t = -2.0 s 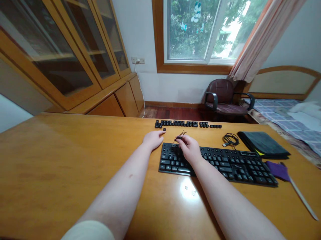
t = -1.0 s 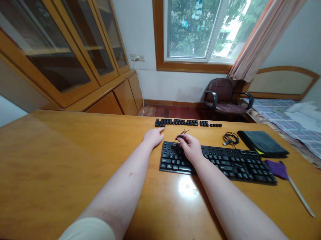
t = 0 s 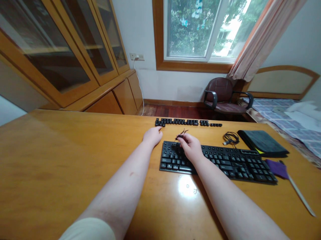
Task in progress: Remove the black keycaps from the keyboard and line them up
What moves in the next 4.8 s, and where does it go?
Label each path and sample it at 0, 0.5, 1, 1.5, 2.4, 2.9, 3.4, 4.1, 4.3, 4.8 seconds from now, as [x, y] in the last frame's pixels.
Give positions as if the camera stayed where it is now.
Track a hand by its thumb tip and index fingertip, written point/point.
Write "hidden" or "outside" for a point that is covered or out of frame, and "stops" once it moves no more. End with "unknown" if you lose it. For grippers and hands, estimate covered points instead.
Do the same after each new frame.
wire keycap puller: [180, 135] [180, 136] [180, 136] [181, 135] [183, 134] [185, 136] [186, 140] [183, 142] [184, 141] [191, 134]
left hand: [161, 131]/[162, 128] [161, 132]/[162, 128] [163, 133]/[164, 128] [163, 133]/[164, 127] [169, 134]/[171, 135] [181, 157]/[183, 150] [180, 159]/[182, 150] [179, 153]/[179, 148] [180, 149]/[180, 148] [182, 144]/[183, 140]
right hand: [179, 138]/[177, 138] [179, 139]/[176, 138] [179, 139]/[176, 138] [179, 139]/[176, 138] [181, 138]/[180, 138] [184, 139]/[183, 141] [184, 143]/[183, 145] [182, 145]/[180, 147] [183, 143]/[182, 145] [189, 136]/[185, 139]

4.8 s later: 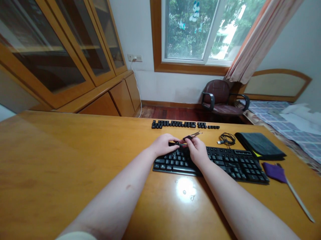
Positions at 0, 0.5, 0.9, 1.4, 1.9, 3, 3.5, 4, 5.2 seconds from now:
black keycap: [178, 143] [179, 142] [171, 134] [159, 133] [160, 133] [162, 130] [164, 129] stops
left hand: [179, 147]/[181, 143] [178, 144]/[181, 141] [171, 133]/[172, 131] [161, 133]/[162, 132] [160, 133]/[162, 130] [159, 135]/[163, 133] [163, 135]/[165, 132] [165, 134]/[165, 132] [167, 134]/[166, 131]

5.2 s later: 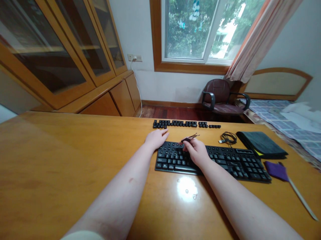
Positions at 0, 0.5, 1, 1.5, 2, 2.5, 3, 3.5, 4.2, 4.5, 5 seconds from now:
wire keycap puller: [187, 139] [187, 139] [187, 139] [187, 139] [187, 139] [188, 140] [185, 141] [185, 141] [185, 141] [186, 141] [181, 146]
left hand: [168, 133]/[167, 130] [168, 133]/[167, 129] [168, 133]/[167, 130] [167, 133]/[167, 130] [167, 134]/[166, 129] [167, 133]/[166, 129] [167, 132]/[168, 132] [175, 146]/[180, 148] [182, 155]/[181, 153] [183, 154]/[182, 154] [178, 153]/[179, 154]
right hand: [185, 141]/[180, 143] [185, 141]/[180, 143] [185, 142]/[180, 144] [185, 142]/[180, 143] [185, 142]/[181, 144] [185, 142]/[181, 144] [183, 145]/[183, 149] [183, 144]/[182, 149] [183, 144]/[184, 150] [184, 143]/[184, 149] [181, 149]/[180, 152]

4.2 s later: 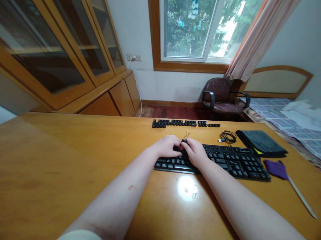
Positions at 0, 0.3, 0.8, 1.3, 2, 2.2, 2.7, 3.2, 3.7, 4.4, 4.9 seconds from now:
wire keycap puller: [184, 141] [185, 140] [180, 145] [190, 138] [190, 136] [188, 138] [192, 135] [192, 137] [192, 137] [191, 141] [191, 141]
black keycap: hidden hidden hidden [180, 147] [180, 143] [180, 144] [181, 145] [180, 146] [179, 140] stops
left hand: [182, 154]/[180, 152] [182, 154]/[181, 153] [178, 152]/[179, 153] [181, 153]/[180, 152] [181, 148]/[184, 143] [181, 147]/[184, 144] [180, 148]/[181, 144] [179, 147]/[183, 145] [179, 141]/[181, 139] [178, 142]/[178, 137] [178, 140]/[179, 136]
right hand: [182, 143]/[183, 149] [183, 142]/[184, 149] [180, 149]/[179, 152] [187, 140]/[185, 144] [188, 138]/[186, 139] [186, 139]/[184, 141] [191, 135]/[188, 138] [190, 138]/[187, 139] [189, 138]/[186, 138] [185, 141]/[182, 139] [186, 139]/[183, 138]

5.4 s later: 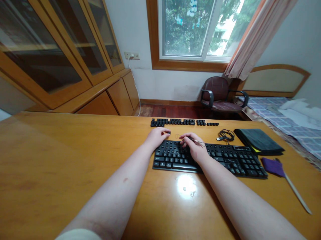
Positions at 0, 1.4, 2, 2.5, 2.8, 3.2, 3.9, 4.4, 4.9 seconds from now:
black keycap: [166, 133] [165, 130] [167, 129] [167, 129] [167, 129] [167, 128] [166, 126] stops

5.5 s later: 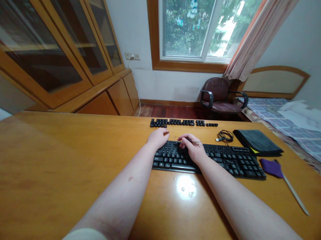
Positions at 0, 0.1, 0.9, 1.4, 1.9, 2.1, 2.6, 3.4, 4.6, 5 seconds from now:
wire keycap puller: [188, 141] [188, 141] [188, 140] [188, 141] [189, 139] [190, 137] [185, 138] [187, 137] [191, 135] [191, 135]
left hand: [168, 134]/[169, 133] [168, 134]/[169, 133] [168, 134]/[169, 132] [168, 135]/[169, 132] [167, 133]/[169, 132] [169, 133]/[171, 133] [180, 153]/[180, 150] [182, 153]/[181, 149] [184, 150]/[184, 147] [182, 143]/[184, 140]
right hand: [182, 138]/[180, 140] [182, 139]/[180, 140] [183, 138]/[180, 140] [183, 139]/[180, 140] [183, 138]/[181, 137] [183, 137]/[184, 136] [182, 139]/[181, 144] [184, 137]/[183, 144] [191, 133]/[188, 138] [190, 133]/[185, 136]

